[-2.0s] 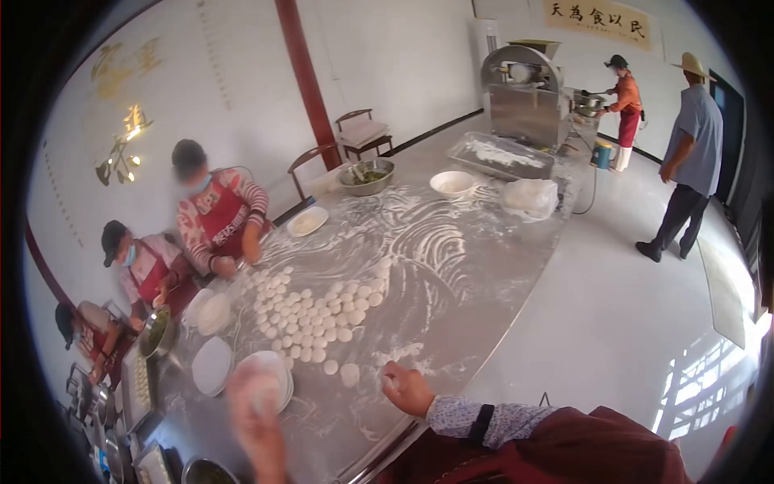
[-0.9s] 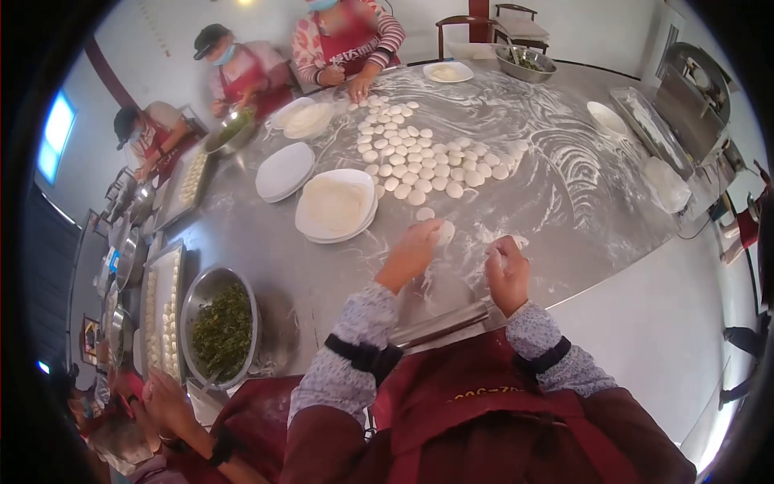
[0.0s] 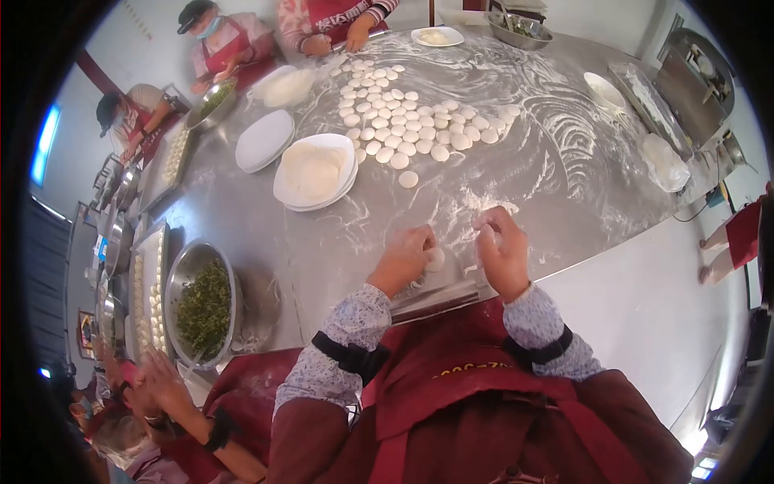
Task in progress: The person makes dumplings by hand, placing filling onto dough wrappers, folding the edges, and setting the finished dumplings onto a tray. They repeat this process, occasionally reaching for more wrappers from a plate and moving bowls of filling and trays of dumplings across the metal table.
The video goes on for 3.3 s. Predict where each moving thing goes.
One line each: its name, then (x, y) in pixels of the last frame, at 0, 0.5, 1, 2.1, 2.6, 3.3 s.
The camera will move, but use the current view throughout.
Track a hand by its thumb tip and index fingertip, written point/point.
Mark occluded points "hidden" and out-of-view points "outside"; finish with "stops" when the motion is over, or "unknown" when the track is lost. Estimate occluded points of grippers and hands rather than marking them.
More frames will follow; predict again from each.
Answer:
metal rolling pin: (426, 301) (430, 301) (430, 300) (420, 273) (417, 269) (424, 297)
round piece of dough: (432, 258) (443, 270) (439, 273) hidden hidden (399, 269)
left hand: (431, 252)/(430, 245) (433, 257)/(429, 253) (427, 258)/(421, 257) (440, 250)/(438, 249) (442, 253)/(440, 250) (419, 259)/(415, 254)
right hand: (481, 225)/(480, 223) (477, 219)/(478, 212) (473, 220)/(478, 215) (447, 194)/(455, 187) (444, 194)/(452, 185) (463, 220)/(471, 209)

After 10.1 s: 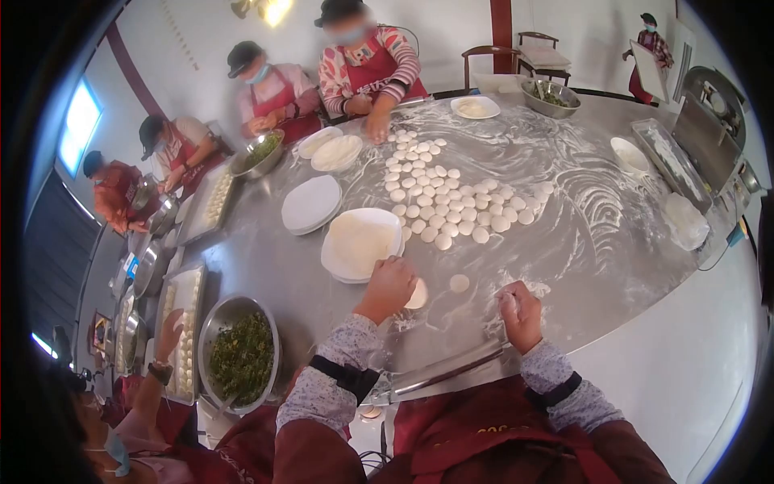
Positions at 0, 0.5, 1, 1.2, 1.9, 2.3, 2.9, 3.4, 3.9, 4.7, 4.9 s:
metal rolling pin: (443, 373) (443, 373) (443, 373) (459, 374) (456, 371) (462, 367) (466, 346) (465, 351) (461, 365) (468, 355) (460, 373)
round piece of dough: (412, 293) (377, 246) (366, 249) stops
round piece of dough: (458, 283) (458, 283) (454, 310) (468, 327) (476, 342) (478, 343) (478, 332) (477, 324) (475, 335) (476, 330) (468, 344)
left hand: (407, 275)/(407, 273) (401, 265)/(407, 256) (454, 309)/(453, 294) (472, 327)/(467, 318) (471, 330)/(466, 330) (470, 334)/(466, 334) (470, 320)/(466, 320) (470, 320)/(468, 318) (468, 325)/(468, 322) (468, 327)/(468, 325) (459, 336)/(461, 333)
right hand: (505, 296)/(502, 296) (505, 296)/(502, 295) (512, 304)/(509, 299) (513, 309)/(507, 308) (508, 300)/(511, 294) (507, 294)/(509, 292) (487, 270)/(488, 267) (489, 275)/(494, 272) (502, 291)/(505, 287) (495, 281)/(498, 277) (509, 300)/(513, 297)

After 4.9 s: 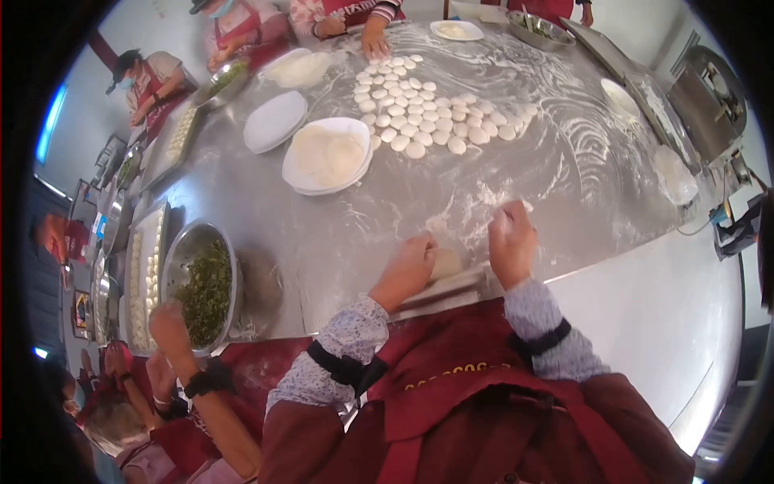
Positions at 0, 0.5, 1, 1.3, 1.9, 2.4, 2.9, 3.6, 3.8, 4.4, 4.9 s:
metal rolling pin: (435, 290) (437, 284) (421, 296) (421, 296) (421, 296) (437, 277) (448, 276) (436, 296) (444, 264) (437, 282) (434, 294)
round piece of dough: (444, 261) (443, 257) (368, 197) (303, 157) stops
round piece of dough: (415, 150) (415, 150) (415, 150) (415, 150) (402, 234) (457, 249) (460, 245) (444, 266) (449, 238) (451, 254) (448, 264)
left hand: (433, 251)/(435, 247) (438, 248)/(436, 245) (349, 193)/(350, 180) (394, 155)/(395, 138) (407, 225)/(402, 217) (457, 242)/(451, 240) (457, 245)/(451, 237) (436, 252)/(430, 251) (447, 240)/(442, 240) (439, 245)/(437, 244) (439, 248)/(438, 247)
right hand: (491, 209)/(495, 206) (487, 203)/(491, 197) (497, 215)/(498, 212) (494, 212)/(496, 207) (499, 214)/(498, 212) (479, 184)/(480, 187) (477, 186)/(478, 183) (500, 219)/(501, 215) (469, 183)/(474, 176) (487, 205)/(491, 200) (497, 216)/(498, 211)

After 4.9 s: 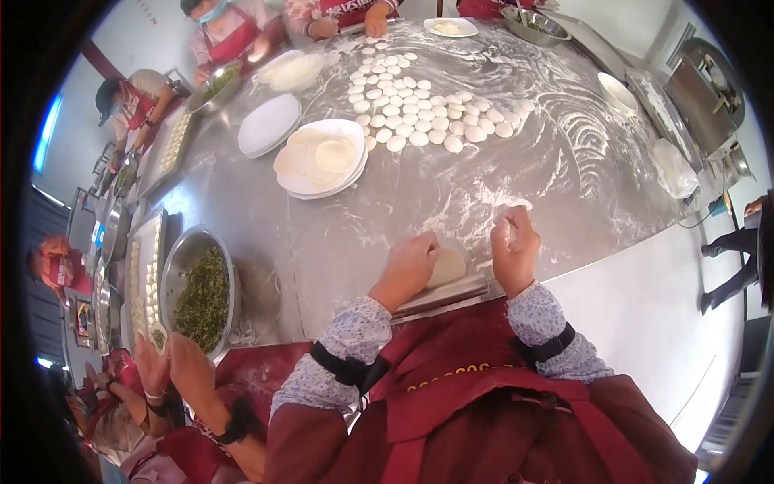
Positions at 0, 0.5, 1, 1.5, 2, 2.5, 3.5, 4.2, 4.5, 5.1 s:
metal rolling pin: (433, 296) (433, 302) (439, 293) (442, 282) (435, 272) (426, 296) (436, 290) (425, 296) (425, 296) (431, 296)
round piece of dough: (446, 266) (437, 259) (448, 262) (450, 258) (453, 251) (435, 260) (445, 257) (341, 185) (316, 159) (316, 159)
round piece of dough: (452, 144) (452, 144) (452, 144) (452, 144) (452, 144) (452, 144) (452, 144) (452, 144) (452, 144) (428, 219)
left hand: (437, 250)/(436, 248) (428, 245)/(428, 244) (438, 253)/(433, 252) (445, 249)/(443, 246) (445, 248)/(444, 247) (432, 242)/(430, 240) (433, 253)/(430, 251) (333, 189)/(322, 174) (403, 149)/(407, 132) (428, 217)/(429, 212)
right hand: (495, 216)/(496, 211) (503, 229)/(504, 225) (495, 218)/(499, 212) (482, 201)/(486, 194) (477, 191)/(479, 190) (498, 217)/(499, 216) (489, 213)/(493, 207) (497, 223)/(497, 220) stops

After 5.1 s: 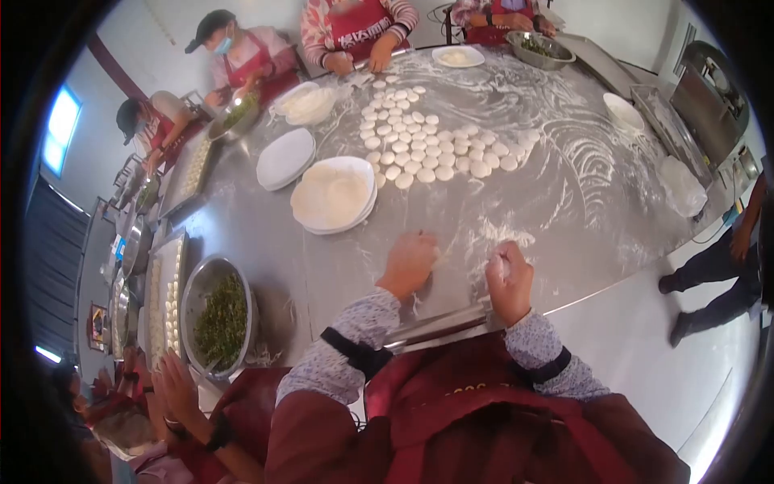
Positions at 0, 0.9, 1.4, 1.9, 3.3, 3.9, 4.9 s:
metal rolling pin: (433, 328) (442, 312) (448, 298) (447, 296) (446, 299) (437, 326) (431, 330)
round piece of dough: (433, 254) (457, 293) (456, 275) (456, 268) (458, 274) (449, 296) (442, 295)
left hand: (433, 253)/(434, 247) (450, 284)/(446, 282) (453, 273)/(447, 272) (451, 267)/(448, 264) (449, 273)/(449, 269) (440, 283)/(439, 279) (428, 275)/(428, 268)
right hand: (494, 258)/(495, 254) (482, 240)/(484, 234) (470, 225)/(472, 221) (465, 218)/(468, 215) (469, 227)/(473, 220) (490, 251)/(493, 248) (495, 258)/(497, 256)

